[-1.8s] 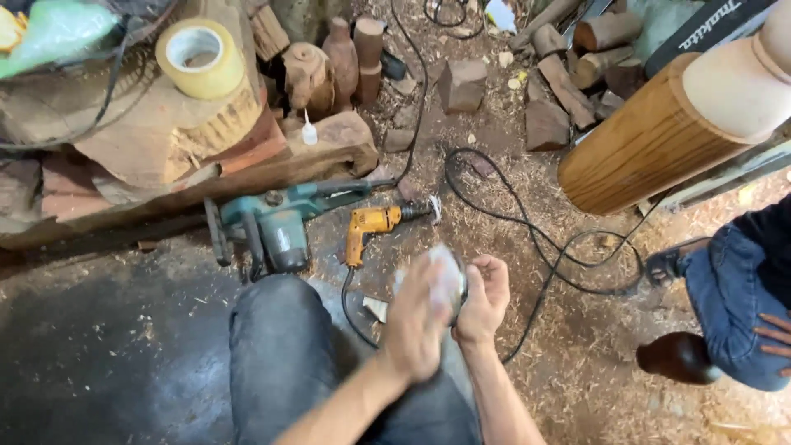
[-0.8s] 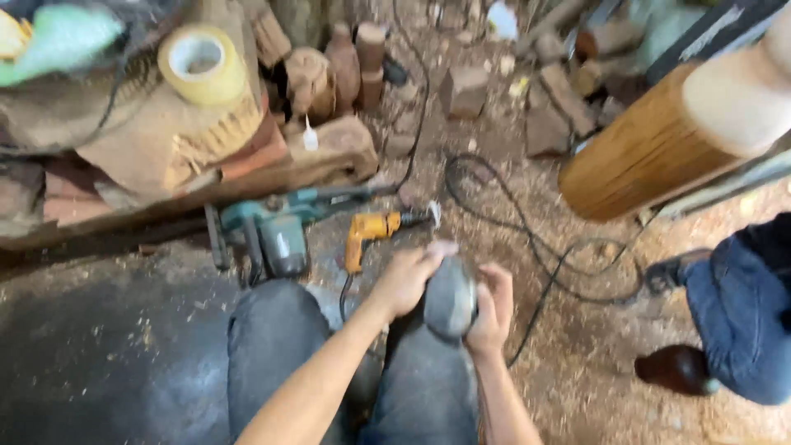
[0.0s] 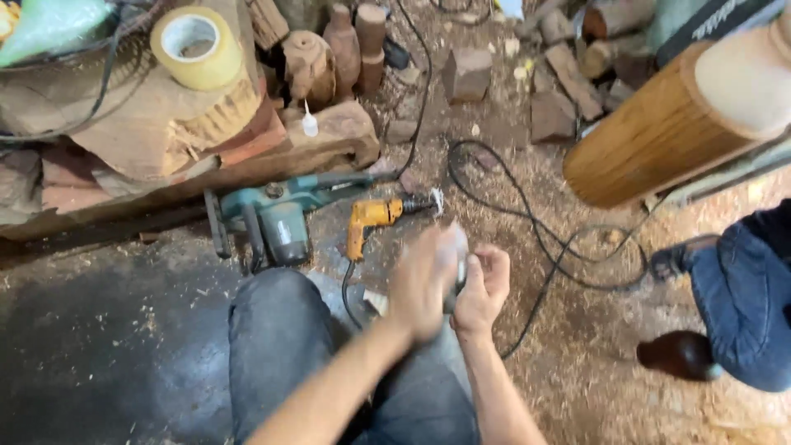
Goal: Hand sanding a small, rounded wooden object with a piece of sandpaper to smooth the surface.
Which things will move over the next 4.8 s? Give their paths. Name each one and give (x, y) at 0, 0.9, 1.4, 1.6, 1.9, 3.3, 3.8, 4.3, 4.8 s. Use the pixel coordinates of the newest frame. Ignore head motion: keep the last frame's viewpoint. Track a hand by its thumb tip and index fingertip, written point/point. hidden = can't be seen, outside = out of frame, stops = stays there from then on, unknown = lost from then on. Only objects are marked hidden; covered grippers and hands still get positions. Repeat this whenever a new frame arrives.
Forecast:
small dark rounded wooden pot with a hole: (455, 277) (475, 271) (466, 262) (473, 277) (465, 279) (466, 266) (475, 282) (460, 294) (482, 290)
pale piece of sandpaper: (450, 247) (472, 232) (472, 300) (470, 234) (463, 237) (462, 288) (472, 247) (467, 245) (473, 261)
left hand: (451, 274)/(461, 247) (473, 249)/(479, 236) (480, 327)/(486, 289) (468, 259)/(475, 238) (468, 263)/(473, 237) (478, 309)/(484, 278) (473, 265)/(490, 245) (474, 243)/(489, 246) (474, 286)/(486, 259)
right hand: (478, 259)/(478, 253) (497, 257)/(500, 247) (501, 262)/(502, 252) (494, 268)/(493, 264) (489, 268)/(492, 261) (500, 267)/(499, 261) (499, 277)/(499, 272) (493, 282)/(500, 271) (497, 281)/(510, 277)

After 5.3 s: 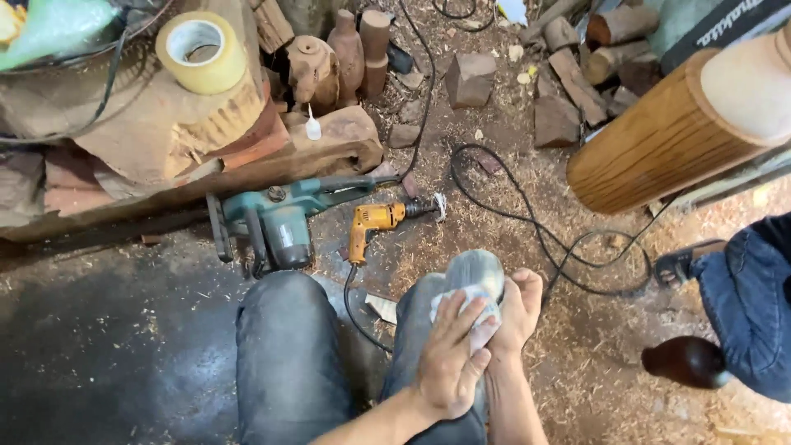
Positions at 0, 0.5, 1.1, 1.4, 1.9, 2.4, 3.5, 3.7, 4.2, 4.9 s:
small dark rounded wooden pot with a hole: (476, 278) (488, 281) (477, 287) (470, 288) (463, 308) (483, 308) (486, 307) (478, 306) (485, 305) (478, 300)
pale piece of sandpaper: (470, 314) (484, 283) (472, 256) (467, 243) (434, 257) (450, 308) (457, 274) (439, 254) (464, 263) (471, 254)
left hand: (480, 333)/(491, 299) (486, 315)/(498, 277) (484, 288)/(491, 252) (474, 271)/(480, 247) (446, 252)/(446, 252) (456, 337)/(467, 300) (462, 295)/(468, 271) (439, 248)/(461, 245) (460, 287)/(474, 266) (459, 255)/(481, 250)
right hand: (506, 285)/(515, 283) (514, 286)/(519, 280) (508, 274)/(516, 264) (494, 277)/(500, 279) (482, 306)/(481, 306) (504, 295)/(499, 282) (479, 286)/(486, 272) (478, 288)/(481, 257) (499, 291)/(499, 275) (496, 287)/(482, 263)

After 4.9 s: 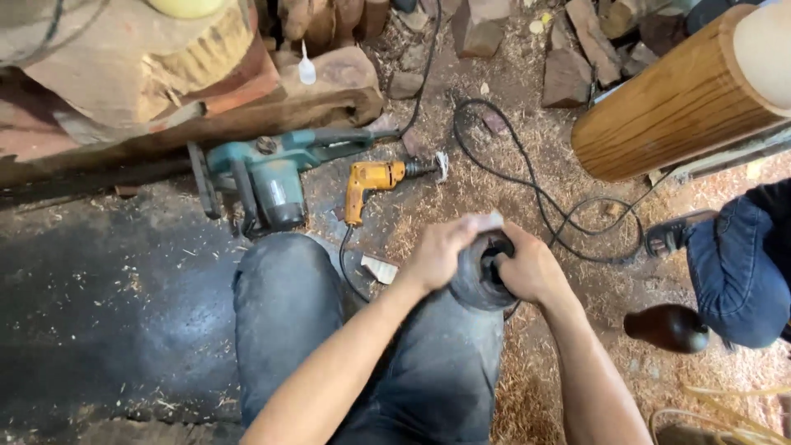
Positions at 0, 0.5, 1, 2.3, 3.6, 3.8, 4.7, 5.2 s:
small dark rounded wooden pot with a hole: (484, 271) (488, 259) (496, 278) (497, 281) (487, 273) (488, 266) (480, 281) (492, 290)
pale piece of sandpaper: (483, 224) (464, 268) (483, 238) (462, 267) (479, 234) (469, 261) (474, 232) (482, 258)
left hand: (472, 225)/(492, 219) (466, 292)/(477, 267) (486, 247)/(501, 236) (462, 282)/(475, 255) (478, 247)/(492, 235) (467, 282)/(484, 258) (468, 233)/(494, 234) (481, 277)/(497, 263)
right hand: (504, 259)/(489, 233) (502, 266)/(509, 236) (500, 295)/(494, 290) (504, 293)/(510, 259) (500, 284)/(494, 292) (505, 276)/(497, 284) (506, 301)/(491, 302) (483, 314)/(484, 315)

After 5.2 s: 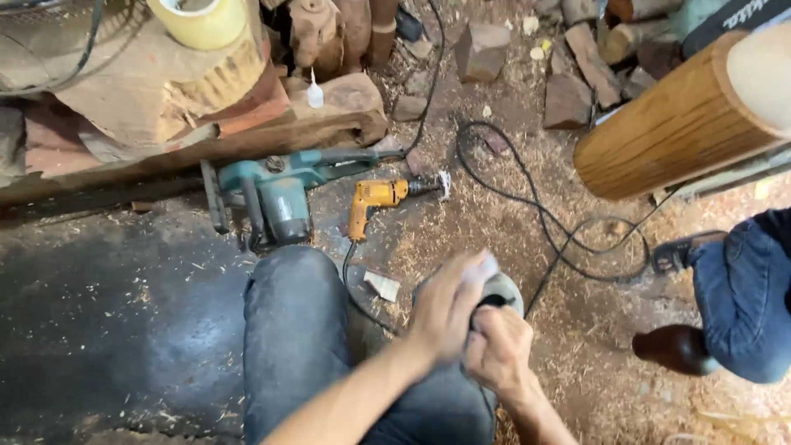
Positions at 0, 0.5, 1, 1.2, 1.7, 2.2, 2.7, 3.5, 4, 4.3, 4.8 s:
small dark rounded wooden pot with a hole: (492, 303) (488, 289) (494, 295) (494, 288) (488, 295) (498, 298) (496, 293) (490, 282) (491, 288) (472, 284) (474, 281)
pale piece of sandpaper: (480, 269) (460, 292) (478, 266) (464, 295) (477, 257) (466, 263) (487, 253) (468, 287) (490, 246) (473, 231) (482, 236)
left hand: (478, 288)/(494, 275) (465, 309)/(478, 283) (474, 287)/(487, 268) (469, 311)/(485, 285) (473, 279)/(489, 263) (460, 263)/(483, 258) (476, 283)/(495, 264) (467, 307)/(484, 288) (484, 252)/(479, 266) (483, 239)/(488, 231) (475, 262)/(484, 240)
right hand: (483, 327)/(485, 328) (493, 306)/(489, 314) (498, 312)/(493, 317) (504, 310)/(498, 316) (495, 308)/(490, 319) (515, 317)/(496, 303) (490, 314)/(486, 316) (497, 310)/(488, 309) (510, 307)/(503, 308) (507, 295)/(512, 290) (497, 290)/(498, 289)

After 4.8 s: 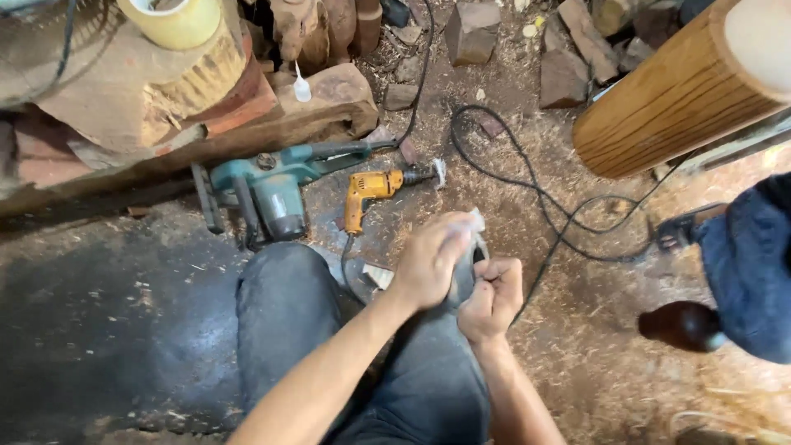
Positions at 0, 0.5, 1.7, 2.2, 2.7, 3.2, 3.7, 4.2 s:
small dark rounded wooden pot with a hole: (466, 271) (472, 244) (480, 271) (463, 257) (463, 269) (477, 289) (473, 274) (460, 252)
pale piece of sandpaper: (470, 225) (461, 253) (483, 232) (449, 252) (457, 235) (463, 264) (472, 247) (449, 261)
left hand: (464, 251)/(472, 229) (467, 266)/(472, 263) (482, 256)/(492, 228) (459, 273)/(465, 255) (463, 263)/(467, 246) (460, 285)/(478, 263) (467, 280)/(477, 248) (454, 274)/(466, 248)
right hand: (489, 279)/(490, 277) (488, 270)/(485, 278) (506, 282)/(485, 280) (468, 291)/(454, 296) (476, 296)/(458, 300) (504, 303)/(497, 305) (503, 279)/(484, 283) (506, 250)/(483, 260)

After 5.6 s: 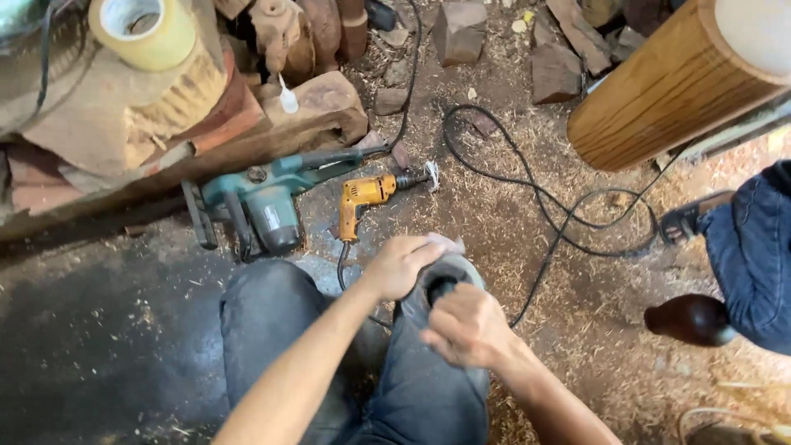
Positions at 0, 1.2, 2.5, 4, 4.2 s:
small dark rounded wooden pot with a hole: (444, 286) (393, 292) (377, 285) stops
pale piece of sandpaper: (445, 245) (462, 284) (446, 295) (408, 324) (410, 337)
left hand: (446, 248)/(455, 248) (395, 285)/(387, 255) (374, 247)/(381, 242) (383, 258)/(380, 243) (385, 256)/(380, 241)
right hand: (423, 336)/(446, 332) (463, 294)/(450, 265) (439, 314)/(431, 292) (401, 289)/(429, 297) (396, 304)/(428, 305)

